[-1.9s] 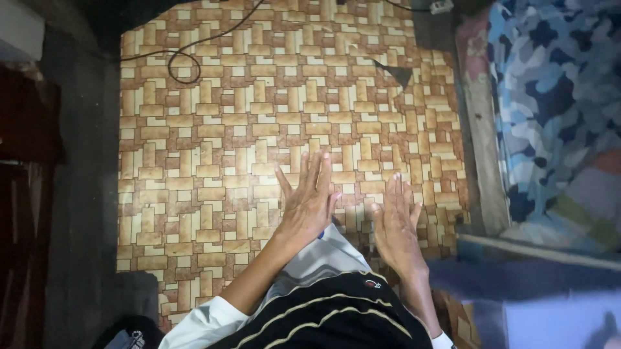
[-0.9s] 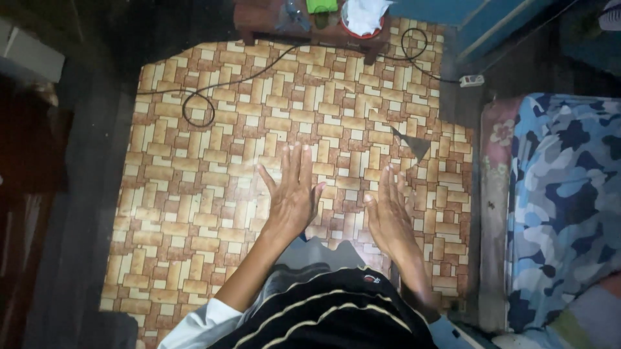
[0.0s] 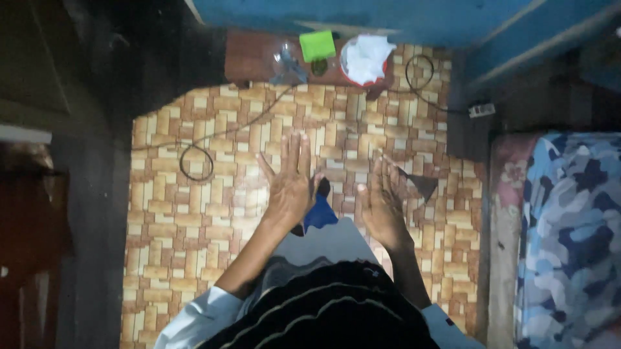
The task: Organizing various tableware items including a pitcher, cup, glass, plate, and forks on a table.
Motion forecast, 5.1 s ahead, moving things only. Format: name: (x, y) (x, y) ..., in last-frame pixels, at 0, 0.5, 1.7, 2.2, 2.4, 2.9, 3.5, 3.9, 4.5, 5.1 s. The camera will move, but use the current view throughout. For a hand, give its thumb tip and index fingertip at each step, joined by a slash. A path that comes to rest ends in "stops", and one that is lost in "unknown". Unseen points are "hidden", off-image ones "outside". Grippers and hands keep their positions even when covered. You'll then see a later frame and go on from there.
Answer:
green drinking glass: (319, 67) (319, 67) (319, 67) (319, 67) (319, 67) (325, 71) (355, 50) (412, 71) (378, 283) outside
left hand: (320, 175)/(307, 137) (333, 105)/(320, 65) (322, 71)/(319, 49) (322, 89)/(318, 64) (323, 92)/(319, 67) (328, 81)/(322, 72) (355, 71)/(351, 45) (378, 98)/(408, 65) (346, 265)/(394, 267) outside
right hand: (363, 185)/(378, 159) (369, 111)/(383, 83) (333, 78)/(342, 62) (327, 93)/(335, 76) (325, 95)/(333, 77) (324, 99)/(334, 82) (340, 89)/(363, 67) (391, 96)/(414, 94) (349, 279)/(372, 294) outside

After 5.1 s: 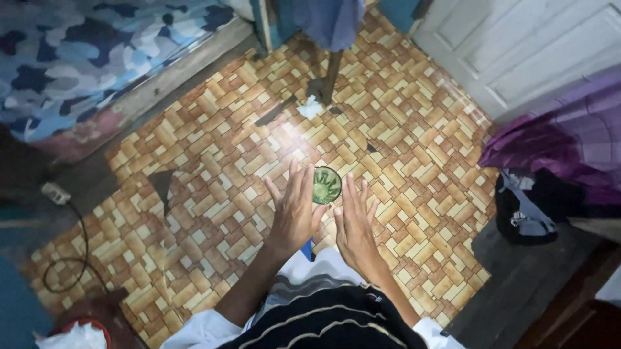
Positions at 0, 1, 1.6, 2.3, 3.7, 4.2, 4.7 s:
green drinking glass: (324, 185) outside outside outside outside outside outside
left hand: (328, 206)/(312, 163) (437, 24)/outside outside outside outside outside outside
right hand: (336, 208)/(343, 177) (454, 13)/outside outside outside outside outside outside

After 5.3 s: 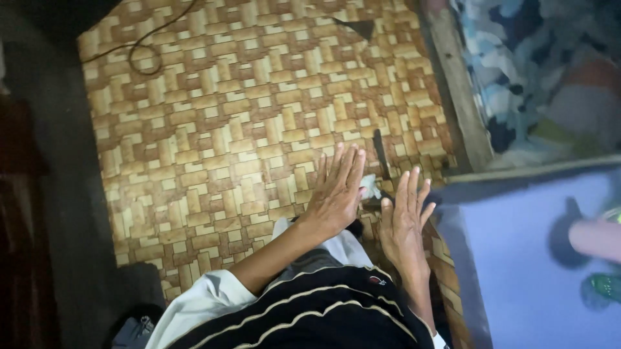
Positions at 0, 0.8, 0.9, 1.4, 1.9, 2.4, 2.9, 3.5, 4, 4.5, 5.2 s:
left hand: (365, 189)/(363, 151) (264, 21)/outside (259, 1)/outside outside outside outside outside outside outside outside outside
right hand: (386, 203)/(406, 173) (291, 26)/outside (286, 4)/outside outside outside outside outside outside outside outside outside

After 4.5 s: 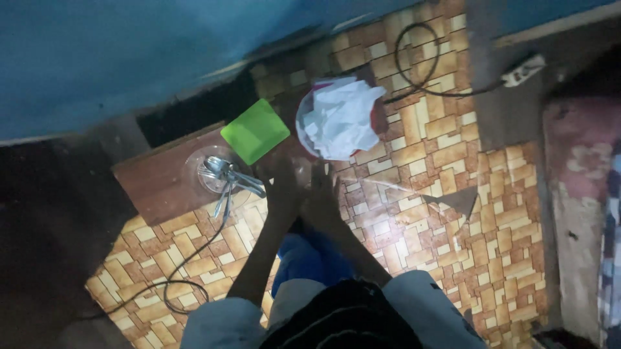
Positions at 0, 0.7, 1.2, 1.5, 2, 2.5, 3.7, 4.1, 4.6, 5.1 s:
clear drinking glass: (303, 173) outside outside outside outside outside outside outside outside outside
left hand: (302, 177)/(292, 156) outside outside outside outside outside outside outside outside outside
right hand: (308, 184)/(315, 162) outside outside outside outside outside outside outside outside outside

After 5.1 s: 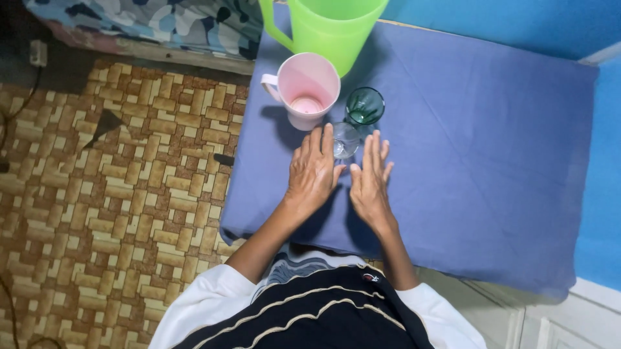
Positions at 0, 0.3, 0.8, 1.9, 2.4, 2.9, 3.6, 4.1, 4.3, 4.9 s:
left hand: (341, 170)/(329, 125) (323, 178)/(306, 141) (205, 229)/(160, 212) outside outside outside outside outside outside outside
right hand: (354, 168)/(368, 138) (346, 181)/(362, 146) (216, 232)/(205, 195) outside outside outside outside outside outside outside

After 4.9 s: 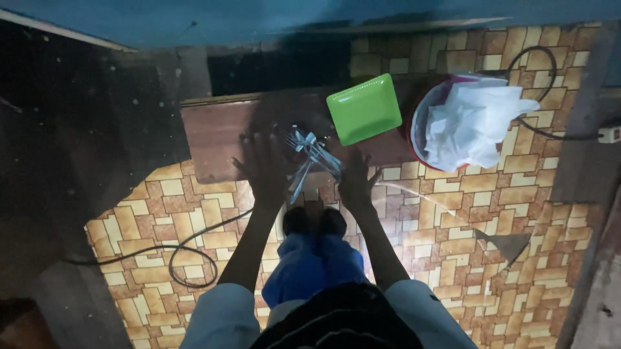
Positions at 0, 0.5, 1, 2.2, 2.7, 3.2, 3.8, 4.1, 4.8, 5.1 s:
clear glass plate with forks and spoons: (304, 147) (305, 151) (306, 179) outside outside outside outside outside outside outside
left hand: (279, 154)/(273, 134) (280, 148)/(268, 130) (275, 178)/(268, 161) outside outside outside outside outside outside outside
right hand: (342, 173)/(350, 155) (335, 171)/(344, 154) (330, 192)/(339, 183) outside outside outside outside outside outside outside

